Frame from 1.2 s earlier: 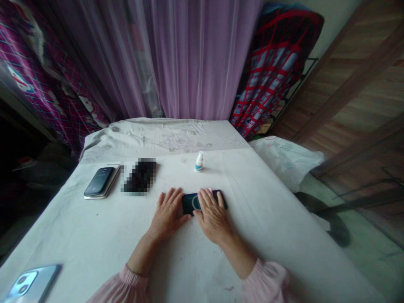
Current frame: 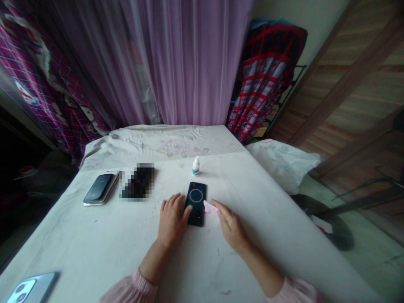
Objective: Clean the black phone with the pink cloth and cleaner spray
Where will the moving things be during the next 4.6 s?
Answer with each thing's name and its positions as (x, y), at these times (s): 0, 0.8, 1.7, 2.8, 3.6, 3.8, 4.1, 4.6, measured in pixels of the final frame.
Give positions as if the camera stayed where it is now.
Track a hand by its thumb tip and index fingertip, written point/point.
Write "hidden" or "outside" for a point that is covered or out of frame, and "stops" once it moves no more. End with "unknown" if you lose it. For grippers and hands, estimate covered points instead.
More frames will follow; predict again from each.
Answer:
black phone with ring on screen: (196, 204) (190, 214) stops
pink cloth: (211, 208) (201, 197) (207, 195) (204, 199) (211, 193) (215, 200) stops
left hand: (190, 206)/(187, 197) (185, 231)/(178, 204) (188, 228)/(181, 206) stops
right hand: (218, 211)/(209, 200) (203, 206)/(198, 193) (205, 202)/(200, 194) (201, 210)/(197, 198) (207, 201)/(204, 191) (213, 211)/(210, 198) (211, 209)/(209, 197) (213, 210)/(212, 200)

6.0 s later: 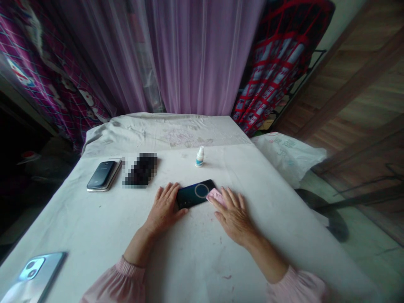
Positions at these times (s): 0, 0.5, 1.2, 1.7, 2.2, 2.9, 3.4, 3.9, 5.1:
pink cloth: (215, 197) (200, 201) (197, 200) (198, 186) (206, 194) (207, 195) (205, 192) (203, 192) (211, 193)
right hand: (217, 211)/(208, 197) (203, 215)/(191, 204) (201, 212)/(189, 202) (196, 198)/(190, 188) (206, 209)/(198, 196) (203, 208)/(198, 194) (203, 205)/(197, 191) (201, 203)/(195, 190) (209, 203)/(202, 192)

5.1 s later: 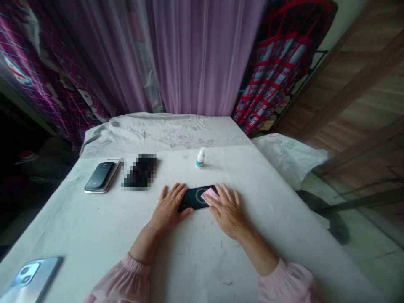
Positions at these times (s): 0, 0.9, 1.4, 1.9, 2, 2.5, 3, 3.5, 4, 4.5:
pink cloth: (211, 195) (226, 191) (208, 191) (208, 189) (209, 191) (212, 192) (216, 205) (217, 209) (226, 211) (232, 206)
left hand: (192, 209)/(189, 188) (189, 211)/(188, 189) (195, 217)/(197, 201) (193, 214)/(196, 202) (193, 214)/(197, 202) (194, 214)/(196, 202) (190, 214)/(197, 202) (188, 212)/(196, 202) (193, 211)/(195, 197) (204, 212)/(206, 193)
right hand: (209, 205)/(202, 194) (230, 190)/(223, 184) (215, 195)/(205, 188) (215, 194)/(204, 188) (215, 196)/(204, 189) (217, 198)/(207, 190) (221, 210)/(212, 199) (224, 218)/(213, 206) (229, 203)/(223, 196) (234, 201)/(230, 196)

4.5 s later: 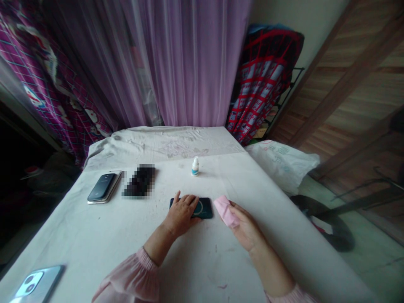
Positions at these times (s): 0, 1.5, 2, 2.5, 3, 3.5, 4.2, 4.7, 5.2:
black phone with ring on screen: (191, 208) (191, 210) (191, 210) (190, 208) (188, 211) (188, 211) (188, 212) (189, 211) (188, 220)
pink cloth: (226, 211) (191, 188) (205, 220) (217, 216) (219, 211) (203, 199) (211, 208) (209, 189) (216, 200)
left hand: (201, 218)/(202, 200) (197, 232)/(189, 207) (196, 230)/(190, 206) (203, 219)/(189, 199) (180, 225)/(181, 201) (186, 222)/(180, 200) (186, 222)/(180, 199) (185, 223)/(181, 199) (176, 231)/(187, 216)
right hand: (227, 206)/(224, 201) (195, 190)/(189, 188) (208, 224)/(200, 218) (218, 209)/(215, 204) (221, 207)/(218, 203) (207, 198)/(202, 197) (215, 209)/(208, 207) (207, 186)/(203, 183) (217, 193)/(214, 192)

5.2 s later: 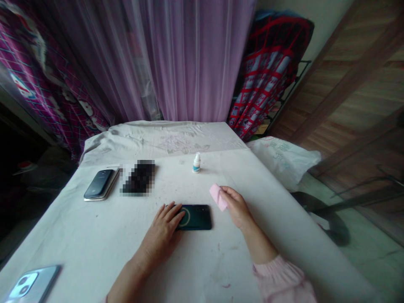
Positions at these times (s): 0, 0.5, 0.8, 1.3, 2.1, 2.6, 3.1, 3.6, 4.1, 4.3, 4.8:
black phone with ring on screen: (189, 217) (188, 217) (188, 216) (191, 206) stops
pink cloth: (218, 197) (204, 202) (173, 202) (202, 186) (209, 193) (204, 208) (203, 207) (206, 204) (208, 201) (212, 202) (195, 201)
left hand: (177, 229)/(188, 213) (184, 228)/(191, 220) (185, 226)/(192, 220) (190, 216)/(195, 209) (187, 221)/(178, 200) (189, 225)/(181, 202) (188, 223)/(181, 202) (188, 222)/(182, 201) (189, 223)/(182, 201) (188, 221)/(181, 201) (195, 197)/(198, 197)
right hand: (219, 191)/(216, 189) (204, 201)/(197, 202) (177, 200)/(171, 202) (201, 183)/(196, 178) (211, 193)/(205, 190) (208, 198)/(208, 193) (211, 199)/(209, 201) (216, 192)/(214, 187) (213, 199)/(208, 198) (215, 192)/(212, 193) (198, 191)/(195, 193)

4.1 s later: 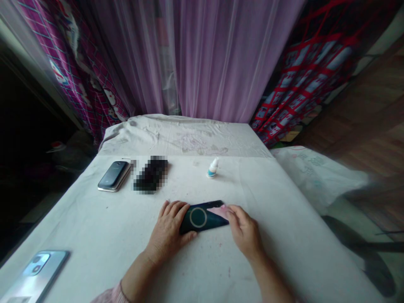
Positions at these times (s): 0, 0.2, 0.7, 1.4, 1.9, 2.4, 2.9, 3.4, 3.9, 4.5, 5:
pink cloth: (220, 211) (225, 213) (207, 209) (186, 200) (183, 201) (181, 201) (185, 199) (184, 191) (192, 208) stops
small white spray bottle: (213, 169) (213, 169) (213, 169) (219, 171) (204, 203) (211, 201) (216, 203) (215, 207) (219, 206) (219, 204) (213, 205)
small bottle cap: (216, 161) (216, 161) (216, 161) (218, 162) (192, 193) (175, 176) (187, 172) (187, 172) (189, 171) (190, 169) (206, 187)
left hand: (197, 232)/(192, 207) (196, 230)/(191, 206) (209, 209)/(211, 207) (184, 198)/(181, 181) (196, 194)/(198, 190) (174, 175)/(175, 176) (187, 203)/(186, 189) (182, 194)/(184, 195) (187, 173)/(185, 166) (192, 171)/(190, 173) (205, 185)/(205, 184)
right hand: (228, 212)/(222, 209) (232, 205)/(226, 203) (213, 202)/(207, 201) (214, 176)/(217, 175) (199, 208)/(204, 209) (205, 207)/(207, 207) (214, 198)/(212, 186) (212, 199)/(211, 184) (217, 197)/(215, 184) (217, 197)/(211, 188) (208, 202)/(202, 197)

